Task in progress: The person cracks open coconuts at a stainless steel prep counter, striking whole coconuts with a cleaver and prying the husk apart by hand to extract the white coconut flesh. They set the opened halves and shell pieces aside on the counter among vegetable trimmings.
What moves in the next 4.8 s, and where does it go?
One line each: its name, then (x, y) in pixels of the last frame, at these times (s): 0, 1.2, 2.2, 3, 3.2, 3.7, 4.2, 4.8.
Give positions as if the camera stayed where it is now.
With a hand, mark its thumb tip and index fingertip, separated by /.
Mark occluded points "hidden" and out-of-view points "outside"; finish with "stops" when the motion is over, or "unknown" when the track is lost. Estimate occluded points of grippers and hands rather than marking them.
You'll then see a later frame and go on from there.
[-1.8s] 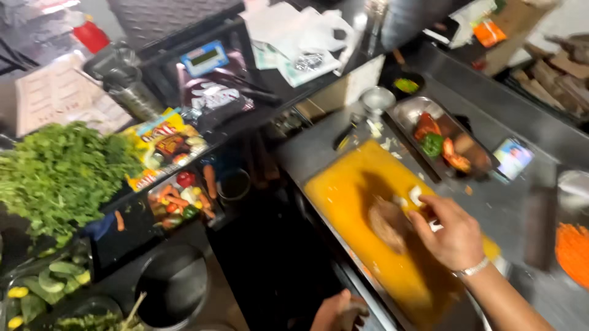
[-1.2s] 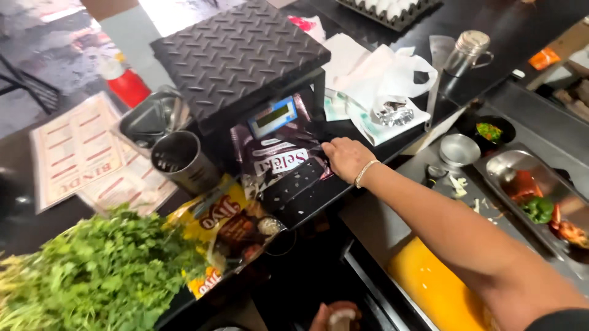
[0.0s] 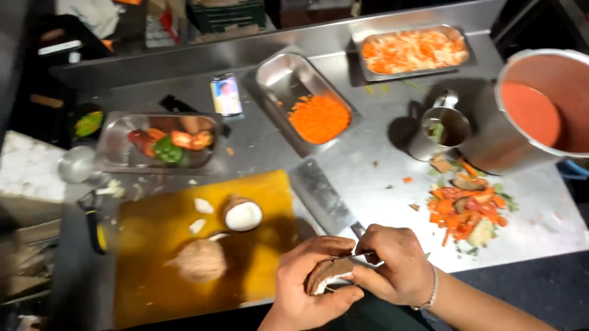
black kitchen knife: (366, 259) (430, 201) (582, 179) (532, 183) (528, 181) (529, 181) (523, 188) (383, 199)
small coconut chunk: (331, 274) (401, 225) (487, 205) (477, 206) (475, 202) (474, 203) (471, 212) (367, 215)
left hand: (355, 296)/(343, 249) (424, 231)/(416, 219) (473, 189)/(485, 190) (518, 197)/(494, 192) (521, 195)/(493, 191) (510, 197)/(484, 196) (465, 184)/(471, 198) (357, 199)/(360, 210)
right hand: (346, 274)/(362, 255) (419, 236)/(441, 229) (518, 217)/(520, 199) (489, 218)/(509, 206) (486, 217)/(507, 200) (483, 218)/(486, 204) (470, 224)/(469, 211) (372, 220)/(378, 215)

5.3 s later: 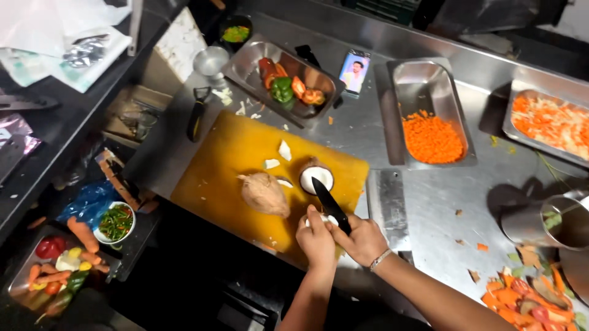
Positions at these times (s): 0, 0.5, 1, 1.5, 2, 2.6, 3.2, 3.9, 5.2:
black kitchen knife: (331, 205) (296, 147) (270, 159) (367, 158) (516, 244) (507, 262) (532, 260) (460, 227) (445, 227)
small coconut chunk: (324, 222) (278, 227) (259, 252) (298, 231) (423, 221) (507, 251) (509, 260) (468, 244) (477, 276)
left hand: (312, 207)/(323, 214) (260, 214)/(272, 216) (244, 240)/(256, 240) (278, 220)/(296, 215) (398, 209)/(421, 202) (488, 225)/(504, 220) (502, 239)/(530, 229) (458, 223)/(468, 222) (486, 277)/(485, 270)
right hand: (330, 228)/(344, 229) (300, 172)/(307, 163) (283, 159)/(288, 155) (352, 180)/(356, 178) (500, 269)/(514, 272) (504, 288)/(508, 291) (510, 272)/(522, 270) (476, 253)/(481, 246) (497, 268)/(465, 268)

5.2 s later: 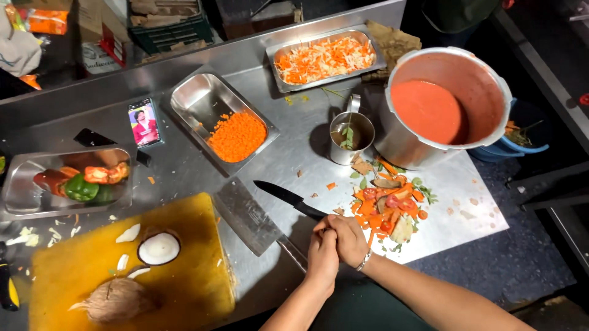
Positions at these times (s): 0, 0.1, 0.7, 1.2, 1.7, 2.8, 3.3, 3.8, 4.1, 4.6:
small coconut chunk: (329, 231) (330, 233) (322, 243) (231, 286) (80, 323) (86, 309) outside outside outside (184, 306)
left hand: (332, 228)/(335, 219) (335, 230)/(337, 220) (307, 232)/(318, 223) (233, 291)/(208, 265) outside/(69, 312) (53, 327)/(58, 300) outside/(45, 313) outside/(55, 321) outside/(67, 316) (178, 308)/(177, 285)
right hand: (333, 216)/(319, 231) (335, 217)/(321, 232) (337, 202)/(327, 217) (238, 255)/(229, 273) outside/(90, 323) (103, 291)/(99, 306) (117, 250)/(109, 254) (120, 274)/(117, 271) (117, 269)/(111, 264) (248, 254)/(249, 254)

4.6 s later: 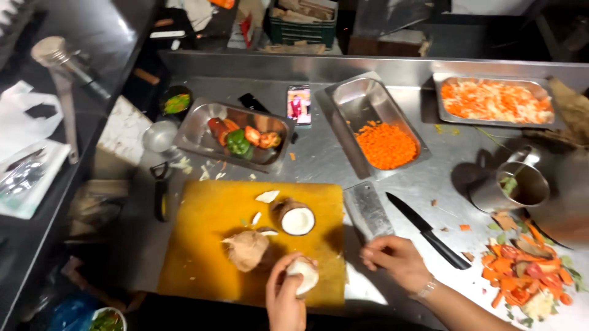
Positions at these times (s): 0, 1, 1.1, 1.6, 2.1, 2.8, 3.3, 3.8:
black kitchen knife: (424, 228) (424, 228) (424, 228) (422, 204) (431, 201) stops
small coconut chunk: (302, 275) (460, 307) (449, 304) (409, 303) (402, 309) (393, 282) (436, 291) outside
left hand: (298, 274)/(299, 254) (460, 307)/(456, 285) (450, 303)/(444, 281) (413, 300)/(406, 288) (406, 306)/(397, 293) (403, 298)/(389, 269) (442, 302)/(429, 271) (488, 324)/outside

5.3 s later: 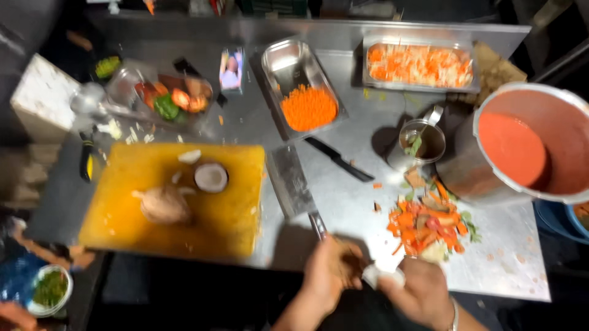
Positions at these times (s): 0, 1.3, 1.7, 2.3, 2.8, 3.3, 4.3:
black kitchen knife: (338, 159) (338, 159) (334, 163) (362, 161) (370, 134) stops
steel cleaver: (292, 182) (292, 182) (292, 182) (292, 182) (291, 180) (352, 214) (434, 191)
small coconut chunk: (381, 275) (157, 161) (159, 166) stops
coconut half in shell: (211, 177) (211, 177) (211, 177) (223, 184) (233, 183) (272, 213) (346, 191)
brown coconut shell piece: (351, 267) (382, 218) stops
left hand: (326, 240)/(354, 255) (160, 161)/(156, 153) (209, 169)/(206, 156) (216, 178)/(216, 173) (233, 183)/(227, 173) (272, 212)/(268, 194) (296, 191)/(322, 148)
right hand: (379, 284)/(389, 282) (323, 246)/(333, 213) (351, 204)/(357, 182) (358, 196)/(373, 183) (322, 231)/(329, 205) (375, 263)/(373, 252) (410, 248)/(407, 260)

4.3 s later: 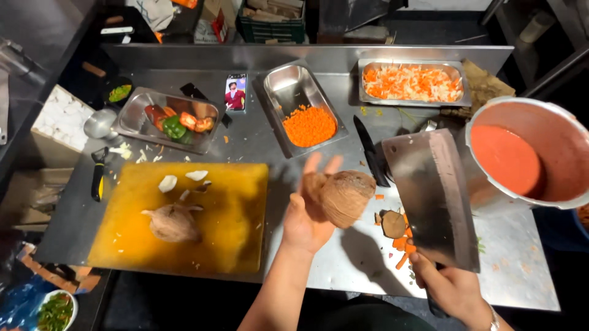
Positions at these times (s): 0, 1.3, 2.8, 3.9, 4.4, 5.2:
steel cleaver: (433, 199) (442, 201) (424, 172) (379, 224) (418, 169) (545, 243)
coconut half in shell: (344, 197) (354, 189) (372, 204) (357, 195) (344, 202) (341, 198)
left hand: (298, 199)/(321, 159) (332, 179)/(351, 180) (353, 189)/(375, 187) (328, 191)/(349, 185) (331, 193)/(353, 189) (330, 185)/(348, 181)
right hand: (413, 256)/(411, 269) (436, 265)/(437, 268) (403, 215)/(402, 211) (396, 268)/(396, 267) (385, 224)/(393, 219) (494, 232)/(472, 241)

